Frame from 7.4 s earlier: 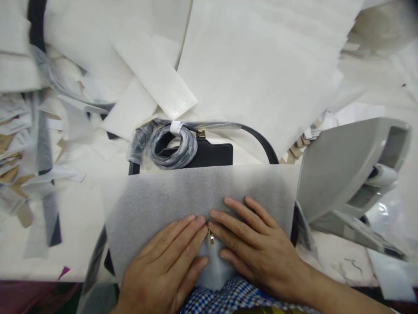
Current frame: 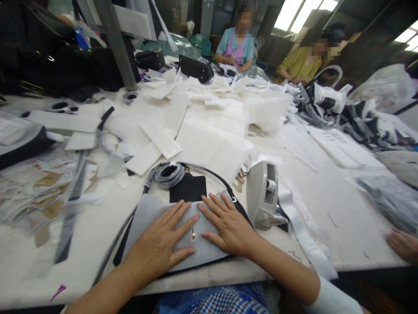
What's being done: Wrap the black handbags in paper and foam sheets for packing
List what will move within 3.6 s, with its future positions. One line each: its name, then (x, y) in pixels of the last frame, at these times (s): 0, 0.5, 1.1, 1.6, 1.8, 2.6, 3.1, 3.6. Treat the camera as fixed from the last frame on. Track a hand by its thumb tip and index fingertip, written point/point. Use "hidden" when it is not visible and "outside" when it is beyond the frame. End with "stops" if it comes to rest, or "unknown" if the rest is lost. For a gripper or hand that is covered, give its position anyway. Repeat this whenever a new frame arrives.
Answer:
black handbag: (189, 222) (189, 221) (190, 225) (186, 230) stops
translucent wrapping paper sheet: (189, 230) (192, 232) (191, 235) (187, 245) stops
left hand: (191, 250)/(198, 217) (190, 258)/(200, 219) (190, 258)/(200, 221) (193, 265)/(196, 225) (193, 265)/(189, 234) (183, 259)/(197, 254) (189, 260)/(204, 245) (186, 263)/(200, 246)
right hand: (203, 237)/(198, 206) (199, 205)/(195, 190) (186, 197)/(184, 191) (204, 225)/(188, 220) (203, 228)/(188, 223) (199, 243)/(190, 227) (197, 245)/(188, 231) (194, 239)/(189, 238)

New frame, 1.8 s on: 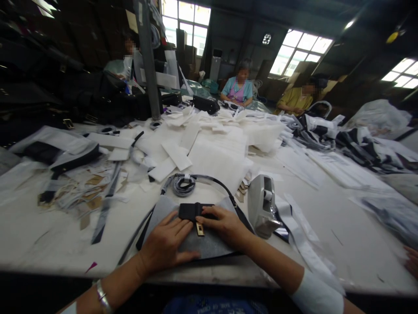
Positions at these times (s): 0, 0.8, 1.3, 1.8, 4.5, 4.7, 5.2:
rectangular white foam pad: (176, 154) (176, 154) (176, 154) (176, 154) (167, 143) (176, 199) (185, 232)
left hand: (199, 252)/(197, 225) (191, 246)/(203, 240) (196, 247)/(208, 236) (193, 249)/(206, 237) (191, 248)/(205, 235) (193, 252)/(207, 237) (196, 253)/(201, 249)
right hand: (208, 224)/(196, 218) (205, 234)/(198, 221) (203, 237)/(196, 225) (201, 234)/(196, 233) (179, 151)/(178, 143) (197, 196)/(183, 188) (205, 256)/(193, 229)

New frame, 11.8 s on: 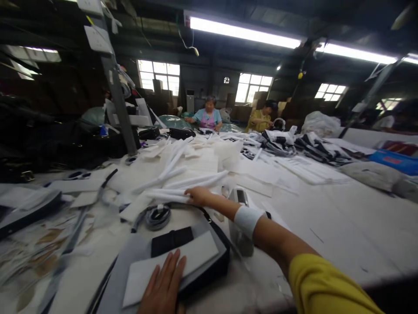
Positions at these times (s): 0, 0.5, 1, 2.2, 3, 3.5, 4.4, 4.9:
rectangular white foam pad: (172, 266) (172, 266) (177, 260) (176, 258) (171, 262) (159, 262) stops
white foam roll: (171, 197) (217, 197) (192, 303) hidden hidden hidden hidden (205, 273)
left hand: (168, 300)/(185, 260) (161, 289)/(185, 261) (161, 288)/(185, 260) (173, 294)/(184, 255) (164, 285)/(184, 261) (158, 290)/(170, 260) (163, 284)/(181, 265) unknown
right hand: (185, 203)/(185, 195) (220, 228)/(215, 208) (218, 311)/(202, 299) (194, 290)/(192, 284) (199, 284)/(187, 269) (182, 273)/(177, 261) (189, 273)/(187, 265) (269, 227)/(271, 221)

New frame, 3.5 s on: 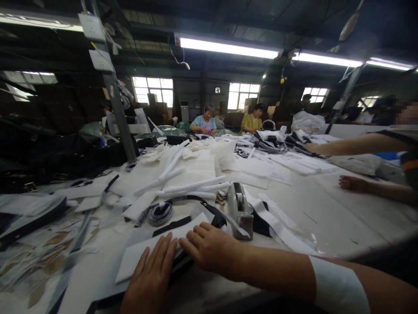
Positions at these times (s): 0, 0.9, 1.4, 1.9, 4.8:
left hand: (167, 271)/(177, 240) (171, 267)/(187, 245) unknown
right hand: (188, 249)/(183, 240) (195, 251)/(192, 246) (265, 213)/(267, 207) (271, 197)/(270, 202) unknown

